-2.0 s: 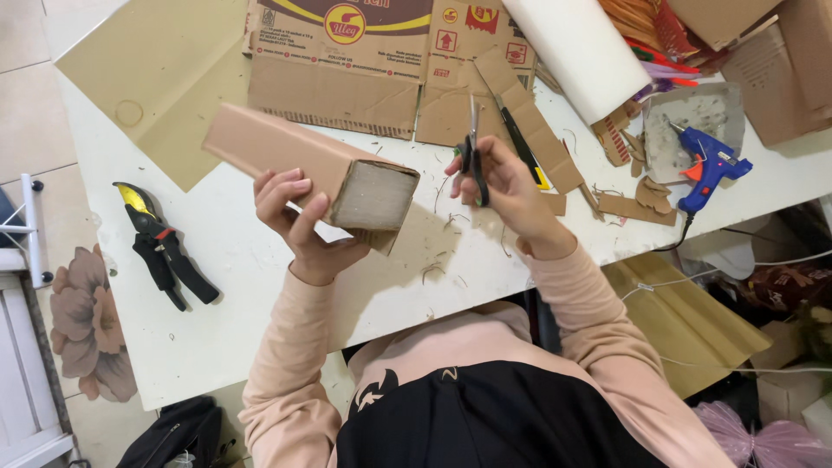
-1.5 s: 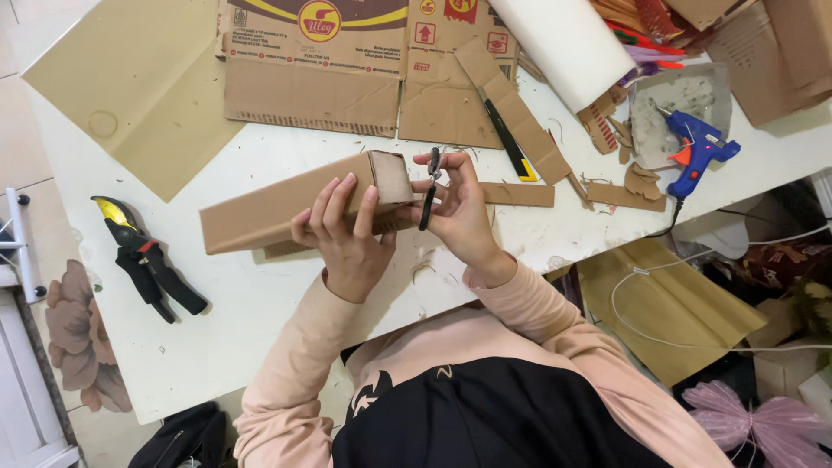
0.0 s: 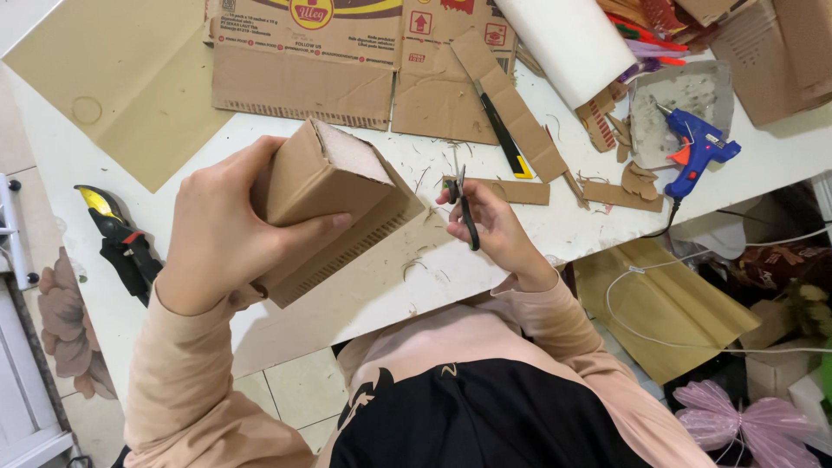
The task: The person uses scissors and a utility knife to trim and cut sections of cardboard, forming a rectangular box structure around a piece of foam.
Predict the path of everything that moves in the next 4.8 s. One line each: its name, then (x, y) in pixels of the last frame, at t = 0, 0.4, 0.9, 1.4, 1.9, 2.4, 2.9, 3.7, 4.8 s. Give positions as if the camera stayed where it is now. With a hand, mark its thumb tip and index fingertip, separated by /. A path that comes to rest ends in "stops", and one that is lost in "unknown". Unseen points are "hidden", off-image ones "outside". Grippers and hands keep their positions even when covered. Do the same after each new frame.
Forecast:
cardboard-wrapped foam block: (325, 205) (319, 201) (318, 203) (327, 216) (328, 223) (328, 221) (329, 219) (333, 223) (340, 229)
black and green scissors: (462, 202) (449, 226) (471, 208) (470, 248) (457, 243) (456, 240) (454, 235) (447, 231) (447, 230)
left hand: (342, 220)/(301, 166) (334, 211)/(289, 154) (332, 217)/(285, 155) (344, 243)/(290, 170) (347, 248)/(298, 177) (346, 245)/(297, 174) (344, 243)/(298, 175) (345, 244)/(305, 182) (347, 249)/(309, 187)
right hand: (447, 225)/(448, 195) (441, 254)/(451, 237) (456, 238)/(505, 202) (468, 290)/(484, 224) (455, 283)/(476, 224) (453, 279)/(481, 225) (462, 262)/(487, 229) (457, 250)/(480, 227) (452, 251)/(480, 221)

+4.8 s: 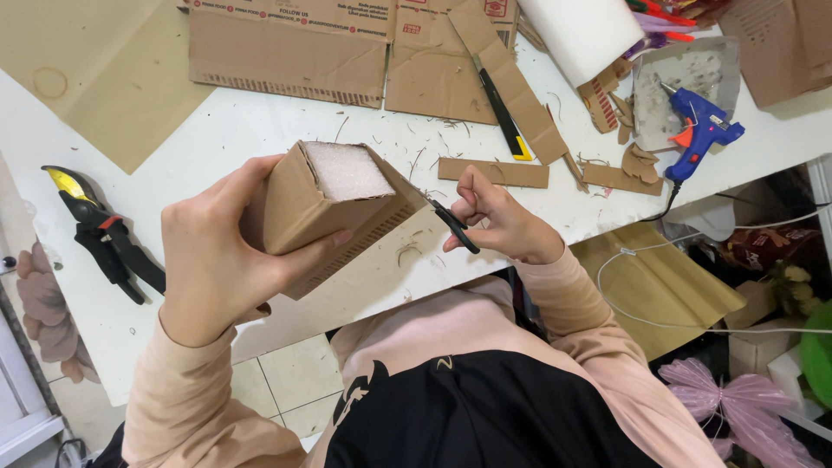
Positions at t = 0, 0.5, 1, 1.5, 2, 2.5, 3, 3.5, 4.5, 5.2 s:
cardboard-wrapped foam block: (330, 214) (333, 218) (335, 222) (339, 225) (339, 225) (339, 226) (342, 226) (341, 231) (331, 237) (326, 242)
black and green scissors: (443, 214) (442, 214) (437, 214) (435, 217) (432, 215) (436, 217) (440, 220) (435, 224) (427, 235) (421, 235)
left hand: (338, 236)/(296, 169) (344, 238)/(299, 176) (348, 240)/(303, 181) (349, 245)/(308, 184) (349, 246)/(305, 184) (350, 248)/(309, 186) (352, 245)/(315, 188) (348, 250)/(310, 194) (346, 260)/(310, 198) (351, 260)/(312, 202)
right hand: (448, 236)/(477, 205) (443, 243)/(474, 203) (437, 248)/(469, 203) (435, 246)/(465, 203) (438, 233)/(462, 206) (433, 246)/(462, 204) (440, 247)/(468, 209) (437, 250)/(465, 218) (431, 253)/(458, 228) (426, 264)/(450, 228)

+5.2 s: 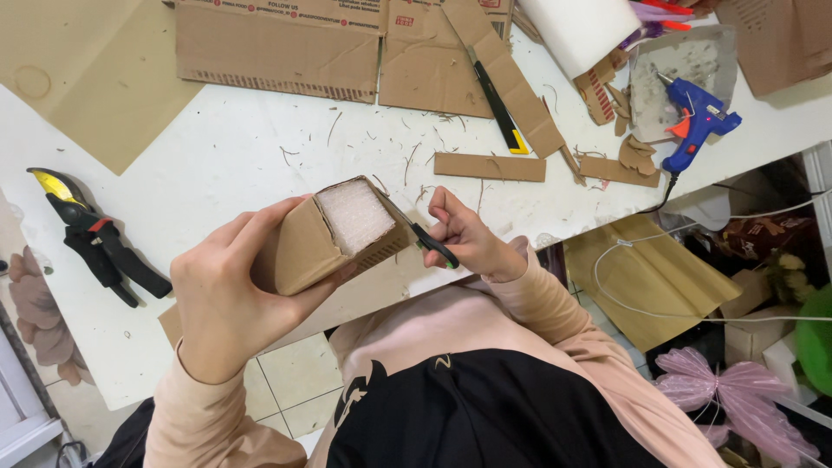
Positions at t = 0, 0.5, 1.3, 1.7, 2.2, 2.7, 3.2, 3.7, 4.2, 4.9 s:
cardboard-wrapped foam block: (322, 243) (326, 243) (318, 256) (322, 264) (310, 255) (352, 187) (359, 226) (354, 223) (362, 231) (359, 223)
black and green scissors: (419, 233) (416, 231) (452, 178) (406, 175) stops
left hand: (348, 260)/(308, 203) (348, 261)/(308, 204) (333, 290)/(278, 221) (338, 308)/(283, 234) (315, 295)/(265, 229) (390, 225)/(303, 161) (390, 290)/(307, 189) (406, 258)/(313, 187) (366, 255)/(325, 219) (322, 237)/(328, 208)
right hand: (424, 261)/(448, 225) (424, 260)/(453, 232) (486, 185)/(456, 176) (417, 164)/(422, 168) (490, 89)/(462, 70) (404, 255)/(392, 107) (392, 300)/(397, 153) (407, 281)/(396, 154) (434, 286)/(437, 186) (437, 274)/(424, 173)

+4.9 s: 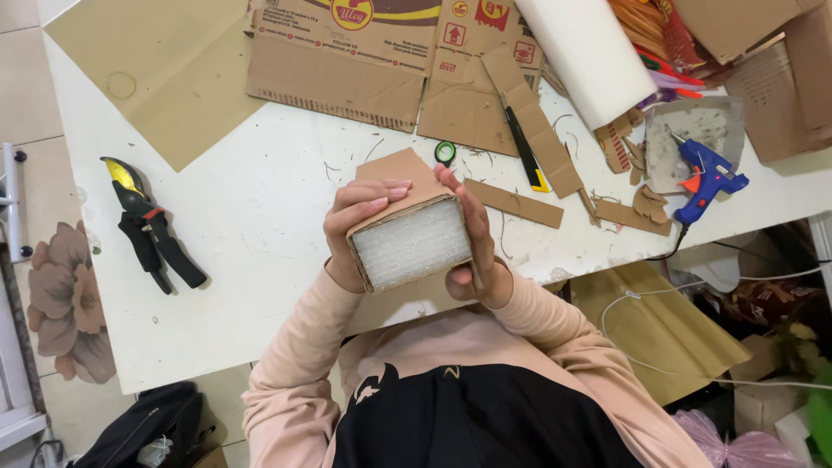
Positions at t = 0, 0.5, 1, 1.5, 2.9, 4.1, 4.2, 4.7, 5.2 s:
cardboard-wrapped foam block: (406, 224) (409, 220) (408, 213) (410, 209) (321, 201) (330, 197) (323, 196) (321, 186) (334, 178)
left hand: (376, 229)/(385, 205) (392, 230)/(384, 197) (401, 221)/(386, 194) (431, 258)/(386, 185) (390, 209)/(401, 160) (253, 234)/(243, 182) (158, 229)/(156, 177) (360, 256)/(353, 220) (270, 186)/(254, 150)
right hand: (467, 280)/(464, 189) (463, 269)/(466, 175) (402, 264)/(460, 177) (401, 261)/(459, 168) (444, 222)/(437, 171) (407, 207)/(393, 160) (406, 208)/(396, 164) (405, 209)/(396, 161) (417, 193)/(407, 144)

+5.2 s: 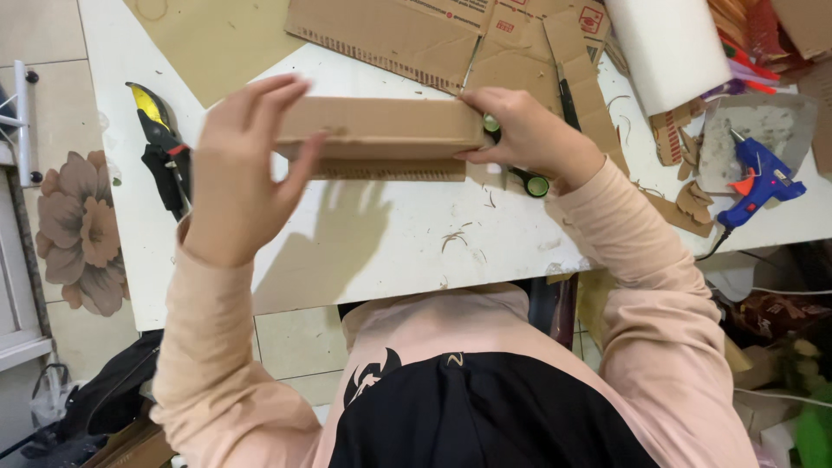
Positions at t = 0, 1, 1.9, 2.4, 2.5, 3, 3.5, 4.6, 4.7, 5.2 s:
cardboard-wrapped foam block: (374, 133) (382, 124) (385, 121) (383, 117) stops
black and yellow utility knife: (568, 104) (568, 104) (568, 104) (576, 111) (573, 114) (648, 110) (373, 175) (355, 169) (356, 168) (362, 164)
left hand: (319, 130)/(306, 87) (441, 149)/(440, 96) (439, 150)/(441, 95) stops
right hand: (460, 160)/(457, 104) (470, 148)/(467, 88) (473, 148)/(471, 88) (563, 133)/(590, 126) (572, 146)/(579, 137) (655, 137)/(650, 129) (426, 181)/(396, 171) (385, 175)/(362, 167) (389, 171)/(363, 160) (405, 171)/(377, 155)

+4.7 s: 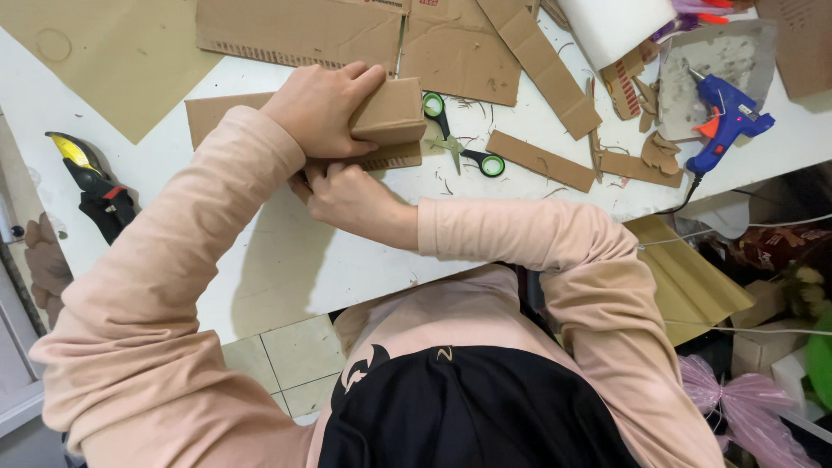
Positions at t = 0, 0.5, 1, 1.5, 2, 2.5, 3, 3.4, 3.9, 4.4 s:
cardboard-wrapped foam block: (308, 125) (307, 127) (309, 126) (303, 143) (287, 160) (309, 168) stops
black and yellow utility knife: (300, 180) (303, 176) (306, 172) (541, 121) (375, 61) (298, 34) (291, 22) (292, 12) (356, 95) (343, 109)
left hand: (374, 150)/(365, 92) (373, 150)/(367, 92) (399, 142)/(368, 92) (369, 136)/(345, 76) (307, 125)/(249, 105) (301, 122)/(210, 64) (318, 156)/(314, 142) (305, 161)/(312, 157) (305, 166)/(307, 161) (302, 168)/(312, 159)
right hand: (332, 178)/(303, 171) (347, 175)/(315, 164) (359, 172)/(320, 166) (554, 140)/(547, 130) (341, 99)/(373, 99) (255, 101)/(290, 61) (267, 99)/(295, 60) (254, 91)/(303, 63) (345, 138)/(369, 129) (362, 130)/(355, 123)

